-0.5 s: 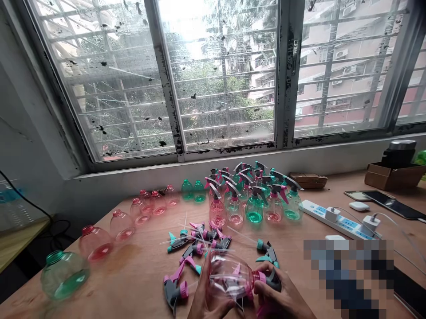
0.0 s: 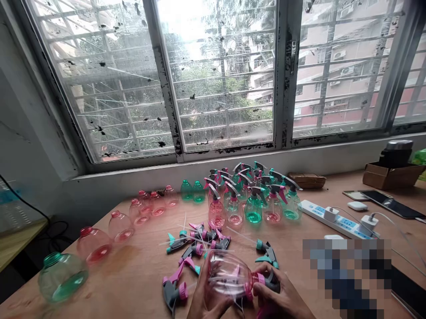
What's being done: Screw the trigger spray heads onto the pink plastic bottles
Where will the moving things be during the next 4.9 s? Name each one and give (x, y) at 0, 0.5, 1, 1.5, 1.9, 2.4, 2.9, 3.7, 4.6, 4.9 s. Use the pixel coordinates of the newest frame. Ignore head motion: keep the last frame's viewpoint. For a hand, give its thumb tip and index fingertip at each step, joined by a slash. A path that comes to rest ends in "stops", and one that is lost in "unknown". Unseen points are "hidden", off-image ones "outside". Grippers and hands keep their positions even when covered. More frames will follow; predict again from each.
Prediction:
left hand: (227, 295)/(211, 252) (227, 296)/(212, 253) (230, 299)/(213, 253) (228, 299)/(212, 253) (226, 297)/(211, 254) (225, 298)/(211, 254) (229, 304)/(213, 252) (227, 301)/(211, 253) (226, 297)/(210, 254) (227, 297)/(211, 254)

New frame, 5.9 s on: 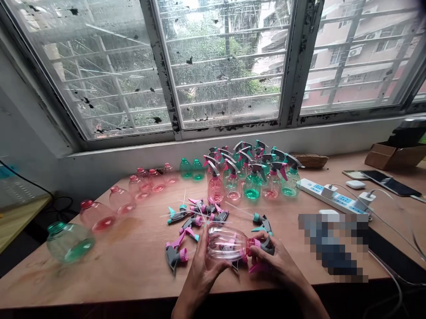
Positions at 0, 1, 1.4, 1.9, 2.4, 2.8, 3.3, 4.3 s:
left hand: (229, 261)/(209, 222) (223, 265)/(204, 226) (221, 256)/(208, 229) (227, 271)/(209, 229) (225, 263)/(207, 227) (226, 267)/(208, 228) (225, 265)/(208, 228) (222, 261)/(208, 228)

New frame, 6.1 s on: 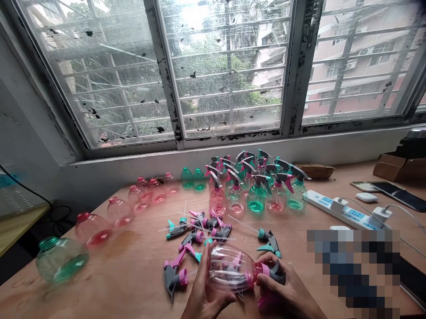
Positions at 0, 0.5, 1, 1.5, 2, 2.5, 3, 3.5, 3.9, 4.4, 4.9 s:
left hand: (230, 296)/(209, 244) (228, 294)/(209, 244) (229, 298)/(209, 245) (229, 295)/(210, 245) (227, 294)/(210, 244) (227, 296)/(210, 245) (230, 299)/(211, 245) (228, 297)/(213, 247) (229, 296)/(211, 246) (226, 288)/(210, 245) (226, 289)/(210, 246)

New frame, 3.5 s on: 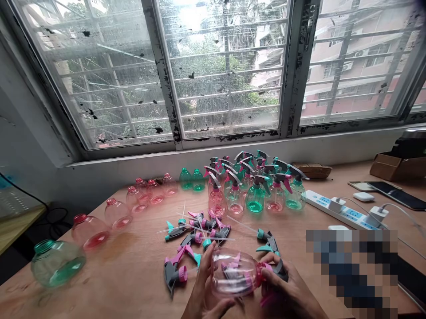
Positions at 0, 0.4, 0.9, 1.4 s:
left hand: (227, 300)/(212, 248) (228, 298)/(210, 247) (226, 290)/(209, 247) (225, 291)/(209, 247)

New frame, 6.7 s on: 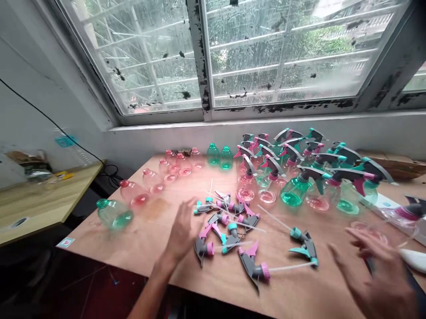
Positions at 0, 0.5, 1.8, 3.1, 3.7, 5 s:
pink plastic bottle: (153, 183) (151, 184) (274, 292) (266, 273) (265, 267) (267, 271)
pink and grey spray head: (252, 266) (252, 266) outside (308, 261) (302, 255) (308, 264)
teal and grey spray head: (306, 246) (310, 247) (325, 256) (325, 256) (296, 241) (248, 226)
left hand: (200, 213)/(199, 199) (162, 174)/(154, 167) (260, 293)/(269, 257) (260, 287)/(241, 231) (259, 278)/(244, 232) (251, 274)/(239, 229)
right hand: (321, 255)/(339, 230) (309, 258)/(304, 242) outside (298, 275)/(292, 258) (289, 260)/(284, 250) (288, 269)/(286, 259)

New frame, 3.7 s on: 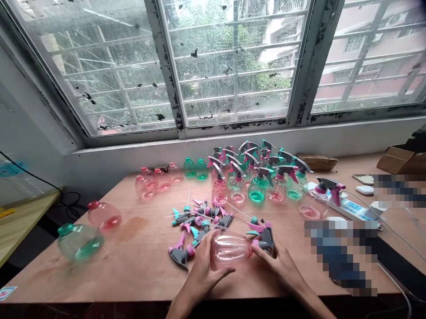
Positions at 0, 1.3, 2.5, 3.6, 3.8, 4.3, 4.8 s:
pink plastic bottle: (232, 249) (234, 252) (230, 260) (232, 265) (234, 266) (233, 267) (232, 263)
pink and grey spray head: (264, 237) (270, 245) (269, 249) (269, 247) (270, 247) (269, 246) (269, 243)
teal and grey spray head: (256, 225) (225, 229) stops
left hand: (234, 269)/(219, 231) (225, 264)/(216, 231) (222, 270)/(215, 230) (224, 278)/(218, 231) (228, 284)/(215, 230) (226, 285)/(213, 229) (224, 283)/(213, 230)
right hand: (254, 244)/(252, 239) (255, 252)/(256, 247) (254, 256)/(254, 249) (256, 254)/(255, 248) (257, 252)/(255, 250) (256, 252)/(254, 252) (255, 251)/(253, 256)

